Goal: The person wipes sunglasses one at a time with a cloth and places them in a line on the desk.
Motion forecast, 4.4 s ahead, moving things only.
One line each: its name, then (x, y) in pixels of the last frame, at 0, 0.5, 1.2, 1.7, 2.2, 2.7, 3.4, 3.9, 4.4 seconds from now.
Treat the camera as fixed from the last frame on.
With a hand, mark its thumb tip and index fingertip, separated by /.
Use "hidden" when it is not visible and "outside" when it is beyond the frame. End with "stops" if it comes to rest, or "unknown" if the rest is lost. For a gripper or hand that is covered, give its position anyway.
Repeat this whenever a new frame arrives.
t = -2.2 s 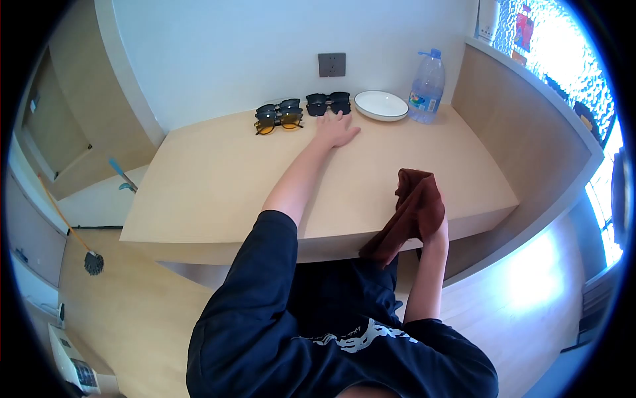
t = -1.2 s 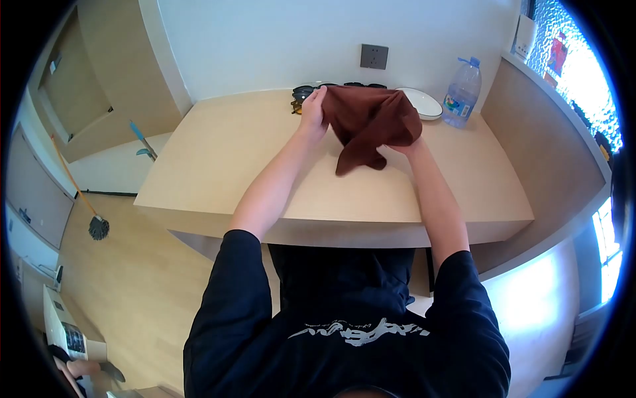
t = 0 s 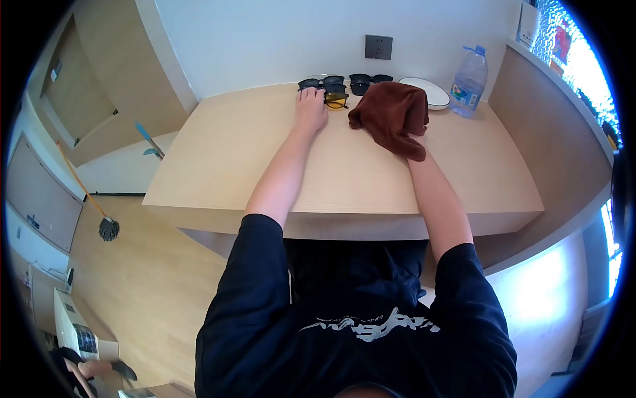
brown cloth: (393, 113) (396, 114) (391, 121) (402, 120) (396, 119) (400, 127) (397, 118) (402, 125) (407, 126)
yellow-lens sunglasses: (325, 100) (331, 100) (371, 103) (374, 111) (369, 104) (362, 94) (387, 124) (390, 127) (401, 142)
left hand: (324, 107)/(323, 91) (328, 101)/(327, 96) (365, 107)/(363, 104) (368, 105)/(378, 111) (361, 93)/(367, 105) (344, 84)/(351, 97) (378, 112)/(379, 126) (382, 126)/(372, 128) (388, 143)/(378, 141)
right hand: (397, 94)/(390, 100) (395, 92)/(386, 99) (374, 101)/(371, 101) (394, 84)/(382, 93) (387, 89)/(379, 94) (387, 104)/(381, 110) (398, 90)/(391, 89) (402, 92)/(395, 97) (395, 108)/(397, 110)

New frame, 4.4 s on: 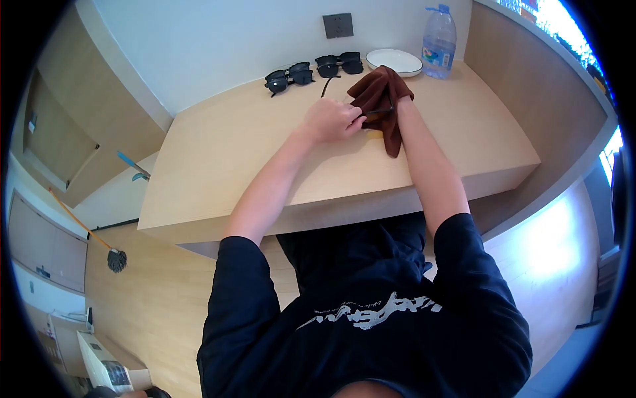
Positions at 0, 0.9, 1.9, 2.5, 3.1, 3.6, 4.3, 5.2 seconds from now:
brown cloth: (381, 98) (386, 99) (364, 96) (367, 95) (364, 95) (363, 94) (362, 93) (359, 99)
yellow-lens sunglasses: (365, 115) (370, 122) (341, 83) (337, 92) (335, 91) (332, 91) hidden (332, 85)
left hand: (360, 119)/(350, 119) (367, 125)/(353, 125) (337, 91)/(348, 96) (337, 95)/(340, 99) (337, 92)/(336, 100) (336, 90)/(335, 98) (331, 86)/(334, 99) (323, 85)/(330, 97)
right hand: (364, 83)/(366, 84) (370, 79)/(372, 90) (344, 94)/(345, 88) (348, 105)/(350, 97) (345, 86)/(348, 76) (348, 84)/(346, 74) (348, 83)/(349, 68) (343, 84)/(340, 69)

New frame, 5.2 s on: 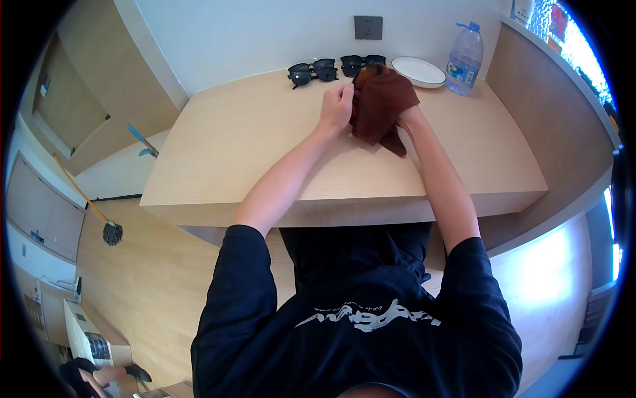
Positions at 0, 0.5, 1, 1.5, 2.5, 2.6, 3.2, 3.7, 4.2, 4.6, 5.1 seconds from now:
brown cloth: (383, 103) (392, 101) (373, 110) (370, 109) (411, 93) (435, 85) (373, 78) (369, 103) (365, 108) stops
yellow-lens sunglasses: (359, 86) (357, 82) (359, 76) (353, 74) (338, 81) (349, 82) (342, 75) (347, 65) (351, 68) (347, 68) (345, 69)
left hand: (350, 84)/(355, 98) (351, 81)/(365, 89) (352, 82)/(367, 81) (347, 79)/(363, 76) (335, 76)/(348, 81) (345, 78)/(357, 84) (334, 73)/(351, 75) (350, 75)/(361, 70) (349, 75)/(364, 73) (342, 72)/(360, 72) (340, 73)/(356, 73)
right hand: (369, 87)/(368, 71) (390, 77)/(387, 80) (356, 106)/(352, 97) (352, 102)/(353, 93) (413, 78)/(417, 75) (431, 68)/(433, 66) (354, 67)/(356, 64) (352, 82)/(350, 84) (349, 110)/(349, 100) (348, 100)/(349, 96) (345, 108)/(349, 99)

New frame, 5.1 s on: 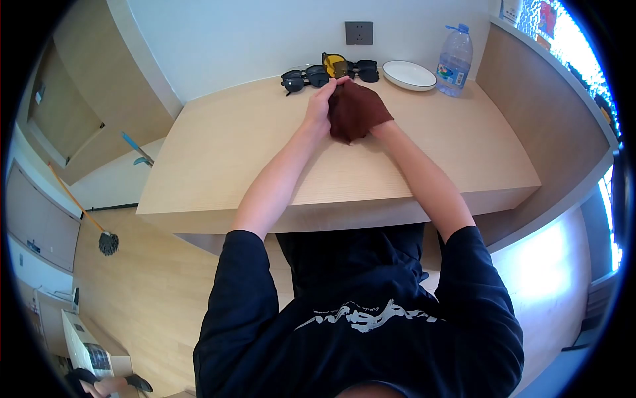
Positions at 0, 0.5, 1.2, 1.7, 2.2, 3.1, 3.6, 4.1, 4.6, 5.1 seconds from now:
brown cloth: (356, 110) (359, 111) (366, 116) (363, 115) (356, 111) (388, 108) (386, 105) (366, 115) (389, 93) (386, 98)
yellow-lens sunglasses: (338, 75) (331, 78) (337, 79) (336, 78) (329, 74) (330, 76) (343, 85) (355, 81) (358, 93) (356, 98)
left hand: (333, 78)/(349, 78) (325, 76)/(342, 75) (331, 76)/(347, 77) (330, 76)/(346, 76) (323, 73)/(339, 72) (320, 70)/(330, 79) (335, 78)/(343, 90) (342, 80)/(353, 91) (350, 93)/(351, 97) (356, 100)/(355, 99)
right hand: (338, 113)/(342, 104) (338, 124)/(336, 107) (347, 134)/(341, 108) (344, 128)/(340, 110) (336, 127)/(338, 95) (369, 109)/(373, 100) (365, 115)/(380, 100) (346, 118)/(341, 95) (371, 104)/(379, 96) (365, 107)/(371, 98)

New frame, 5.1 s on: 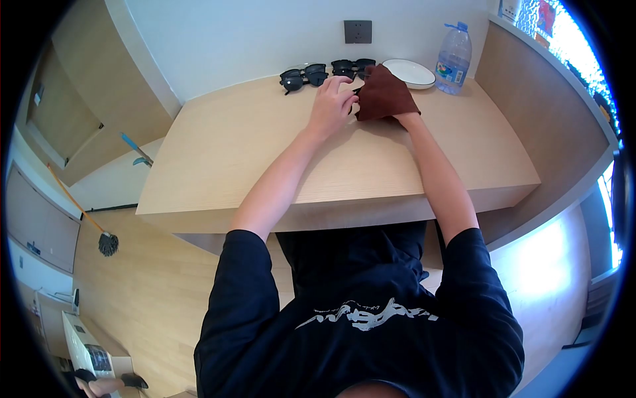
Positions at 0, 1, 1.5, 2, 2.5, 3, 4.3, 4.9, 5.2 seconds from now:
brown cloth: (385, 97) (394, 94) (427, 100) stops
yellow-lens sunglasses: (355, 97) (357, 91) (368, 92) (364, 79) stops
left hand: (355, 98)/(354, 97) (355, 103)/(347, 81) (355, 104)/(348, 86) (352, 95)/(343, 76) (356, 97)/(353, 84) (366, 104)/(361, 91) stops
right hand: (364, 105)/(370, 97) (387, 82)/(394, 77) (421, 89)/(429, 89) (423, 91)/(426, 88) (421, 94)/(424, 90) (419, 95)/(423, 91) (415, 97)/(420, 91) stops

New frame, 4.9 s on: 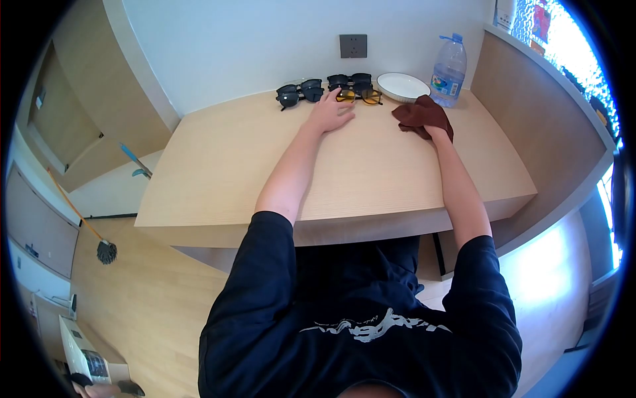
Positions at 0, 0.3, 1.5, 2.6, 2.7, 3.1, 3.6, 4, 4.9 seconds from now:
brown cloth: (423, 115) (423, 115) (423, 116) (417, 114) (414, 113) (364, 125) (351, 124) (368, 117) (377, 116)
black sunglasses: (300, 97) (300, 97) (300, 97) (301, 101) (304, 101) (318, 101) (334, 103) (337, 105) (348, 112)
left hand: (353, 117)/(353, 105) (352, 117)/(353, 105) (351, 115)/(354, 100) (300, 112)/(298, 94) (299, 114)/(298, 97) (313, 113)/(312, 96) (330, 124)/(325, 100) (331, 120)/(328, 98) (339, 122)/(336, 105)
right hand: (409, 112)/(416, 108) (407, 115)/(415, 107) (407, 115)/(415, 110) (401, 113)/(408, 108) (396, 111)/(405, 106) (340, 123)/(346, 110) (330, 115)/(332, 107) (335, 103)/(343, 88) (361, 94)/(357, 92)

